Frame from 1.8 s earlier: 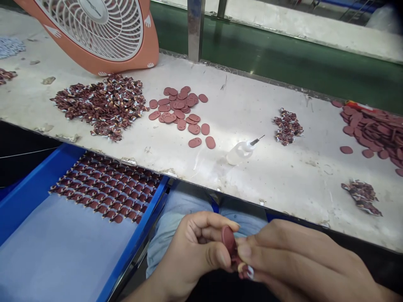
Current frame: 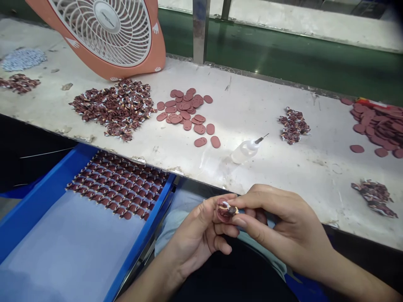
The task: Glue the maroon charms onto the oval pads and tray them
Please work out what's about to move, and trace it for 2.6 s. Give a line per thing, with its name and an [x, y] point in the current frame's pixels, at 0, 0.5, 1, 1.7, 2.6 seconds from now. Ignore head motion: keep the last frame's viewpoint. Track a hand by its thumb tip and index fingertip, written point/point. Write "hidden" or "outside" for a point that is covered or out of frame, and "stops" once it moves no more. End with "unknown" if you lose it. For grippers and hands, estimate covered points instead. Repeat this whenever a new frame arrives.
maroon oval pad: [223, 214] [205, 187] [114, 220] [131, 220] [131, 222]
maroon and white charm: [228, 209] [195, 199] [108, 225] [127, 224] [127, 219]
left hand: [208, 199]/[231, 205] [205, 204]/[199, 203] [110, 227]/[109, 228] [129, 226]/[129, 224] [188, 153]/[189, 148]
right hand: [237, 215]/[228, 206] [211, 211]/[202, 199] unknown

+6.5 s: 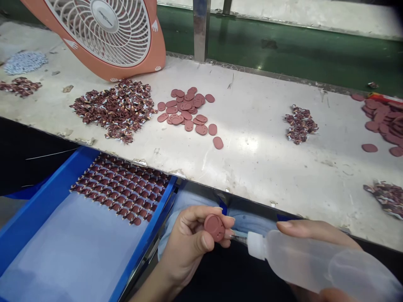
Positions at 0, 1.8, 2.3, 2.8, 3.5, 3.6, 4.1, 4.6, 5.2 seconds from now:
clear glue bottle: [318, 264] [247, 152] stops
maroon oval pad: [214, 227] hidden hidden [235, 216] [249, 259] [248, 257] [241, 248] [239, 241] [246, 261]
maroon and white charm: hidden hidden hidden [366, 148] [267, 257] [265, 256] [255, 253] [251, 244] [269, 301]
right hand: [331, 280]/[290, 227] [295, 123]/[290, 109] [307, 107]/[305, 104] [377, 145]/[341, 153] [278, 267]/[266, 268] [279, 271]/[271, 279] [269, 264]/[257, 273] [267, 253]/[260, 268] outside/[256, 300]

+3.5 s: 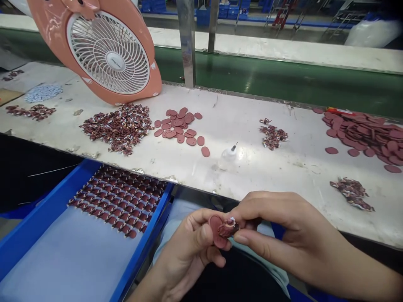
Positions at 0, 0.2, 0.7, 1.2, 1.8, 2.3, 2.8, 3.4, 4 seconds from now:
maroon oval pad: [218, 231] [218, 231] [216, 229] [216, 224] [216, 232] [213, 232] [215, 224] [215, 219] [213, 219]
maroon and white charm: [229, 226] [229, 227] [223, 226] [222, 222] [227, 253] hidden hidden [221, 223] [218, 221]
left hand: [210, 227]/[217, 239] [211, 226]/[217, 239] [209, 220]/[221, 226] [209, 216]/[219, 223] [219, 238]/[220, 225] [221, 244]/[219, 223] [218, 230]/[219, 218] [212, 217]/[219, 215] [207, 213]/[217, 214]
right hand: [238, 234]/[226, 231] [239, 237]/[231, 240] [232, 233]/[222, 238] [233, 227]/[227, 237] [230, 255]/[219, 252] unknown

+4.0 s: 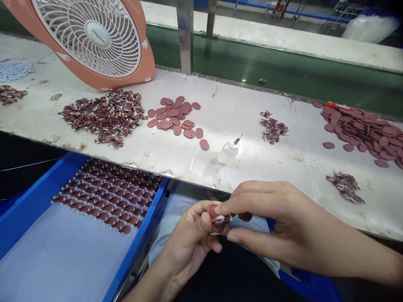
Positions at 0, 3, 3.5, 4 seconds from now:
maroon oval pad: [215, 217] [133, 238] [133, 238] hidden
maroon and white charm: [222, 220] [129, 241] [129, 240] hidden
left hand: [209, 212]/[219, 211] [126, 241]/[131, 238] [128, 240]/[132, 236] [136, 204]/[135, 197]

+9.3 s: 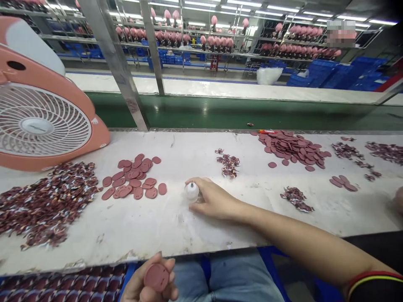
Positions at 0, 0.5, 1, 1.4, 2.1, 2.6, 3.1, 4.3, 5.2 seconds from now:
maroon oval pad: hidden hidden [182, 286] outside outside outside outside outside outside
maroon and white charm: hidden hidden [236, 198] outside outside outside outside outside outside
right hand: [192, 203]/[188, 184] [214, 146]/[215, 144] [236, 200]/[226, 193] outside outside outside outside outside outside

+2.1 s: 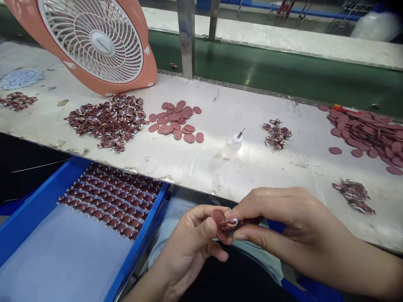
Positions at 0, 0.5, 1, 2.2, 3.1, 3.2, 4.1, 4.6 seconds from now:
maroon oval pad: [220, 224] [219, 221] [219, 219] [207, 231] [209, 220] [210, 219] [206, 219] [197, 218]
maroon and white charm: [230, 224] [227, 221] [227, 219] [220, 252] [213, 230] [215, 227] [209, 221] [200, 211]
left hand: [215, 218]/[227, 220] [214, 213]/[227, 216] [213, 210]/[226, 215] [206, 247]/[220, 227] [206, 219]/[217, 221] [206, 216]/[218, 222] [197, 213]/[212, 216] [186, 205]/[202, 213]
right hand: [238, 231]/[228, 226] [235, 229]/[227, 229] [236, 224]/[227, 225] [229, 245]/[211, 250] [225, 236]/[213, 241] [224, 230]/[213, 237] [217, 231]/[203, 219] [206, 218]/[198, 208]

